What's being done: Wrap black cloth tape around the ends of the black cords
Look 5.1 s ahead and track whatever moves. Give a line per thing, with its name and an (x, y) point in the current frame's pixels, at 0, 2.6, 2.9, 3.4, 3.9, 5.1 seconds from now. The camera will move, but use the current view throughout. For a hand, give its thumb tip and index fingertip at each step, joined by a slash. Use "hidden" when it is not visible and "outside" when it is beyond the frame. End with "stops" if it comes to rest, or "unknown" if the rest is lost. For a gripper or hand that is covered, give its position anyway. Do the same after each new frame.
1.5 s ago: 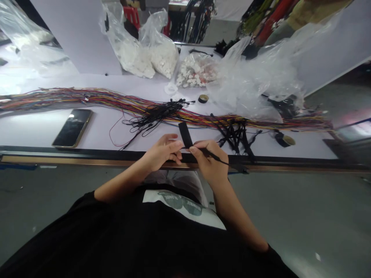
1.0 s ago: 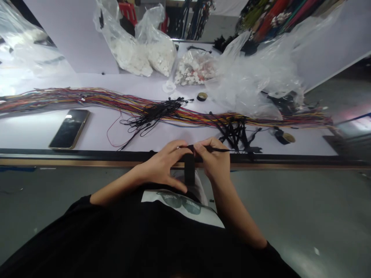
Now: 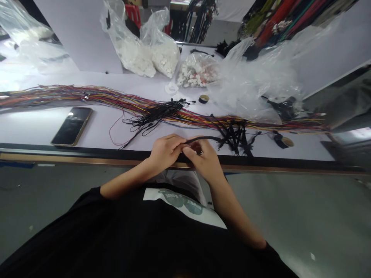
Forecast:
large black cloth tape roll: (194, 148) hidden hidden (195, 127) (193, 124) (193, 140)
black cord with connector: (203, 138) (247, 147) hidden hidden hidden hidden
black cord with connector: hidden hidden (155, 126) (171, 113) (177, 122) (183, 139)
left hand: (183, 143)/(186, 146) (165, 123)/(165, 120) (157, 115)/(158, 117) (174, 114)/(174, 117) (163, 117)/(164, 123) (185, 140)/(179, 140)
right hand: (184, 144)/(187, 148) (236, 128)/(252, 135) (225, 135)/(228, 139) (197, 111)/(192, 119) (193, 108)/(191, 117) (194, 135)/(188, 134)

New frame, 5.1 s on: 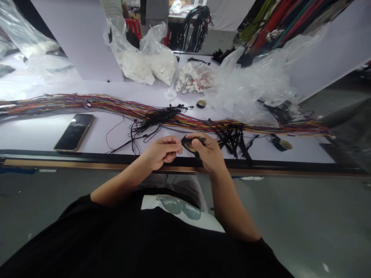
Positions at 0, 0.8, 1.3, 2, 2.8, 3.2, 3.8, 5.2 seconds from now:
large black cloth tape roll: (191, 144) (190, 146) (194, 149) (195, 151) (195, 136) (184, 138) (193, 155) (179, 139)
black cord with connector: (181, 144) (184, 139) (185, 140) (191, 142) (189, 147) (194, 149) (193, 146) (197, 147)
left hand: (183, 144)/(177, 144) (183, 146)/(184, 145) (186, 147)/(184, 148) (183, 146)/(186, 146) (188, 147)/(182, 147) (193, 151)/(183, 156) (189, 150)/(186, 149) (187, 138)/(184, 146)
right hand: (191, 139)/(186, 138) (184, 153)/(187, 145) (192, 147)/(187, 146) (189, 146)/(187, 151) (189, 146)/(183, 139) (192, 148)/(184, 143) (195, 144)/(192, 147) (192, 142)/(193, 146)

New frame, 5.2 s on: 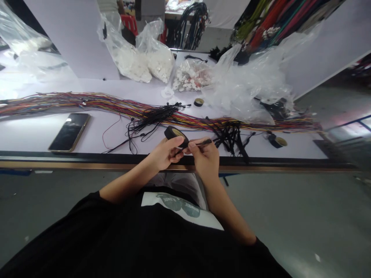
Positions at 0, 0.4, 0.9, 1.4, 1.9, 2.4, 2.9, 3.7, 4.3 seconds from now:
large black cloth tape roll: (176, 137) (184, 144) (183, 132) (176, 154) (184, 133) (173, 139) (181, 147) (175, 139) (175, 164)
black cord with connector: (194, 145) (195, 146) (194, 144) (199, 143) (192, 141) (194, 145) (199, 144) (199, 144) (202, 144)
left hand: (184, 136)/(182, 144) (188, 154)/(183, 149) (186, 147)/(178, 133) (186, 168)/(181, 142) (180, 145)/(178, 146) (181, 143)/(179, 147) (183, 152)/(179, 146) (177, 138)/(181, 141) (183, 179)/(181, 149)

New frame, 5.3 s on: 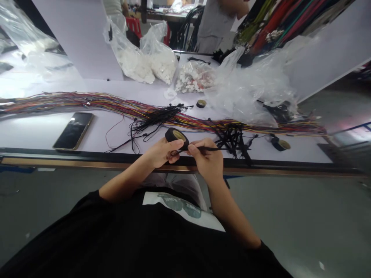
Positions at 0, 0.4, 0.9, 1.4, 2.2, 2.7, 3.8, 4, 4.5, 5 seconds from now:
large black cloth tape roll: (177, 139) (184, 146) (180, 137) (177, 140) (185, 150) (181, 136) (189, 143) (189, 146) (191, 134) (195, 133)
black cord with connector: (203, 148) (206, 147) (208, 150) (214, 153) (210, 149) (206, 146) (188, 135) (181, 136) (178, 137) (182, 137)
left hand: (185, 140)/(181, 146) (187, 163)/(184, 150) (182, 148)/(182, 150) (184, 149)/(181, 147) (187, 154)/(185, 152) (186, 147)/(182, 149) (179, 151)/(175, 157) (179, 154)/(174, 161) (180, 156)/(174, 164) (175, 156)/(171, 161)
right hand: (188, 145)/(190, 150) (192, 143)/(195, 149) (187, 145)/(188, 147) (187, 146)/(189, 152) (191, 147)/(198, 153) (190, 139)/(197, 149) (182, 153)/(175, 140) (182, 156)/(174, 143) (188, 141)/(182, 129) (181, 149)/(178, 137)

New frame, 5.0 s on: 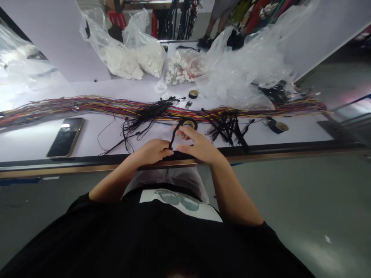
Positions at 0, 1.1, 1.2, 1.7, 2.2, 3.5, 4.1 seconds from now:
large black cloth tape roll: (188, 125) (188, 125) (188, 125) (188, 125) (188, 125) (182, 131) (181, 138)
black cord with connector: (176, 130) (240, 136) hidden hidden hidden hidden hidden
black cord with connector: hidden hidden hidden (129, 126) (158, 136) (163, 129) (171, 133)
left hand: (170, 151)/(167, 156) (128, 132)/(128, 132) (127, 136)/(128, 134) (124, 131)/(123, 132) (147, 144)/(144, 145) (164, 136)/(165, 135) (172, 140)/(172, 144)
right hand: (176, 143)/(172, 131) (234, 122)/(239, 123) (232, 123)/(236, 118) (206, 133)/(207, 132) (171, 133)/(169, 130) (183, 138)/(180, 132) (177, 143)/(176, 131)

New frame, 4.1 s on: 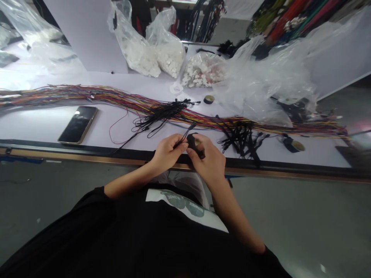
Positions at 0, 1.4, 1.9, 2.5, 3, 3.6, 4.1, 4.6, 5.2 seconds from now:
large black cloth tape roll: (193, 143) (197, 149) (193, 133) (184, 149) (187, 140) (177, 142) (183, 136) (180, 136) (186, 146)
black cord with connector: (185, 136) (195, 142) (193, 149) (201, 150) (193, 147) (202, 144) (195, 146) (200, 147) (201, 149)
left hand: (185, 144)/(184, 147) (188, 144)/(186, 148) (190, 150)/(183, 152) (198, 156)/(189, 153) (186, 147)/(186, 150) (193, 158)/(186, 147) (187, 146)/(184, 150) (189, 138)/(185, 137) (187, 152)/(183, 148)
right hand: (189, 147)/(189, 134) (190, 147)/(185, 144) (194, 148)/(186, 139) (198, 151)/(196, 145) (190, 145)/(190, 146) (197, 138)/(197, 144) (193, 144)/(193, 145) (193, 144)/(194, 148) (193, 145)/(195, 151)

